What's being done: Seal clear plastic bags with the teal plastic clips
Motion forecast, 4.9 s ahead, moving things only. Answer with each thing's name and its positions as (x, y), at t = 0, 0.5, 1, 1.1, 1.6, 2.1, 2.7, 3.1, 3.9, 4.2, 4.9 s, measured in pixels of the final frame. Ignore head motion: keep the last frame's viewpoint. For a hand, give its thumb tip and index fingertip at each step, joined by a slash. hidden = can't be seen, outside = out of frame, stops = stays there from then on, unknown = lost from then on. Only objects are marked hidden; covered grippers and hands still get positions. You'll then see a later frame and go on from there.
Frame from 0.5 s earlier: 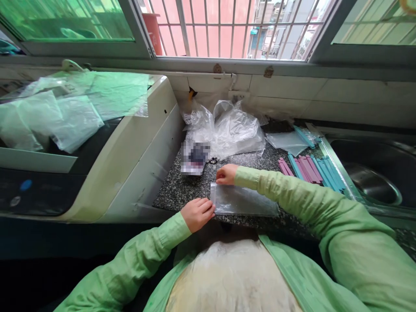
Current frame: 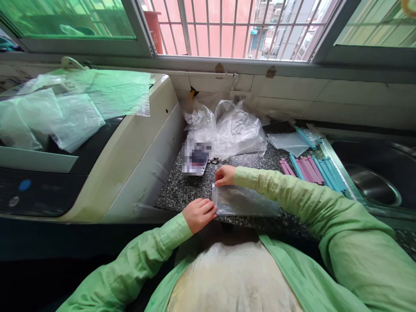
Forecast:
clear plastic zip bag: (246, 201) (247, 204) (254, 199) (255, 195) (259, 194) (245, 201) (242, 207) (241, 207) (241, 208) (242, 210) (244, 204)
left hand: (216, 214)/(217, 209) (215, 214)/(217, 209) (224, 188)/(225, 181) (228, 178)/(227, 169) (246, 161)/(239, 165) (247, 164)/(242, 167) (248, 170)/(244, 172) (249, 170)/(244, 173) (249, 171)/(245, 175) (250, 174)/(246, 176) (251, 175)/(246, 177)
right hand: (214, 185)/(216, 184) (216, 187)/(219, 184) (230, 171)/(236, 171) (237, 165)/(242, 165) (262, 158)/(263, 161) (265, 174)/(267, 174) (259, 179)/(262, 180) (256, 178)/(257, 180) (254, 178)/(256, 180) (253, 178)/(255, 180) (256, 173)/(258, 176)

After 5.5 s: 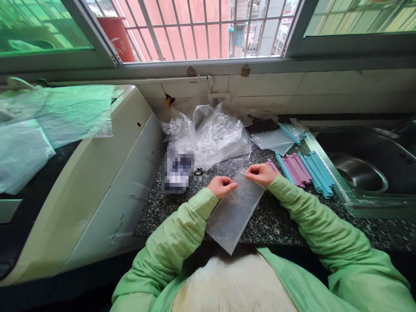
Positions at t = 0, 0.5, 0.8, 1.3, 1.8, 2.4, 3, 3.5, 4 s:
clear plastic zip bag: (235, 211) (237, 207) (238, 202) (242, 196) (247, 189) (248, 187) (251, 188) (247, 189) (245, 193)
left hand: (239, 185)/(233, 189) (240, 185)/(235, 190) (241, 184)/(233, 189) (241, 185)/(231, 192) (242, 186)/(231, 193) (243, 187)/(230, 194) (244, 197)/(225, 199) (242, 190)/(228, 197) (242, 198)/(227, 202)
right hand: (244, 175)/(247, 178) (246, 173)/(248, 176) (248, 170)/(251, 173) (253, 165)/(255, 168) (259, 159)/(260, 162) (260, 157)/(261, 160) (262, 155)/(263, 159) (259, 158)/(260, 162) (254, 161)/(256, 164)

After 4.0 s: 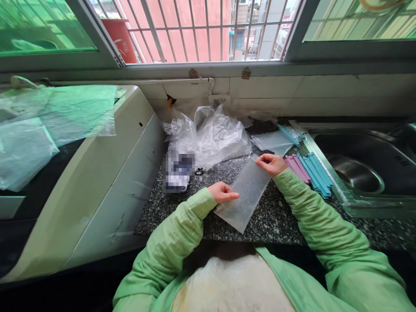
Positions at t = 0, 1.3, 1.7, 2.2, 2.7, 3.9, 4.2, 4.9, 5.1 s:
clear plastic zip bag: (245, 192) (237, 205) (237, 208) (234, 213) (234, 214) (230, 213) (230, 215) (227, 211) (227, 211)
left hand: (243, 197)/(228, 201) (239, 185)/(231, 191) (240, 190)/(229, 195) (240, 185)/(231, 190) (239, 185)/(229, 190) (230, 175)/(227, 178) stops
right hand: (254, 161)/(257, 165) (246, 170)/(249, 173) (244, 172)/(247, 175) (240, 176)/(243, 179) (239, 177)/(241, 179) (240, 178)/(243, 181) stops

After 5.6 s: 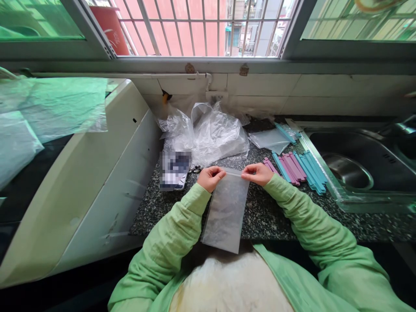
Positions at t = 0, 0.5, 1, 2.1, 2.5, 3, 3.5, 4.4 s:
clear plastic zip bag: (226, 210) (225, 208) (229, 206) (227, 200) (227, 200) (228, 201) (225, 203) hidden
teal plastic sealing clip: hidden hidden hidden (274, 163) (274, 163) (259, 161) (232, 171) (232, 176)
right hand: (240, 176)/(243, 178) (243, 175)/(247, 177) (246, 173)/(248, 175) (279, 172)/(280, 169) (278, 171)/(282, 171) (265, 167)/(266, 167) (240, 176)/(241, 174) (239, 181)/(241, 178)

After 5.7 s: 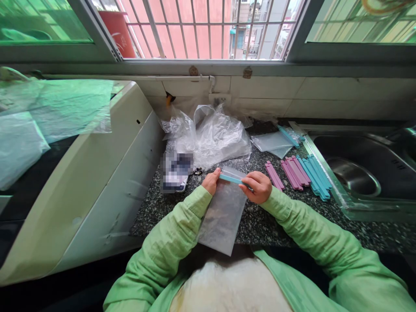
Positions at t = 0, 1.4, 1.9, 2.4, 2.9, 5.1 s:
teal plastic sealing clip: (233, 180) (233, 180) (233, 180) (236, 178) (241, 176) (258, 177)
left hand: (221, 165)/(229, 182) (219, 164)/(228, 180) (219, 165)/(228, 180) (219, 167)/(224, 180) (219, 166)/(228, 179) (214, 162)/(223, 171)
right hand: (240, 184)/(241, 183) (241, 184)/(241, 183) (241, 184)/(243, 182) (243, 182)/(245, 178) (247, 180)/(248, 176) (277, 177)/(276, 176)

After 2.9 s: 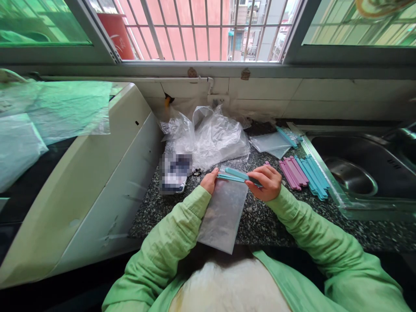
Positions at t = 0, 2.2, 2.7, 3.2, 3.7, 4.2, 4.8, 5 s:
teal plastic sealing clip: (239, 177) (257, 177) (257, 176) (257, 176) (256, 179) (254, 179) (266, 169) (264, 169)
left hand: (217, 167)/(226, 180) (213, 163)/(222, 172) (212, 162)/(219, 173) unknown
right hand: (246, 180)/(247, 176) (275, 177)/(274, 176) (280, 176)/(278, 174) (278, 176)/(277, 173) (257, 183)/(259, 175) (253, 181)/(254, 178) (264, 171)/(265, 168) (262, 170)/(263, 168)

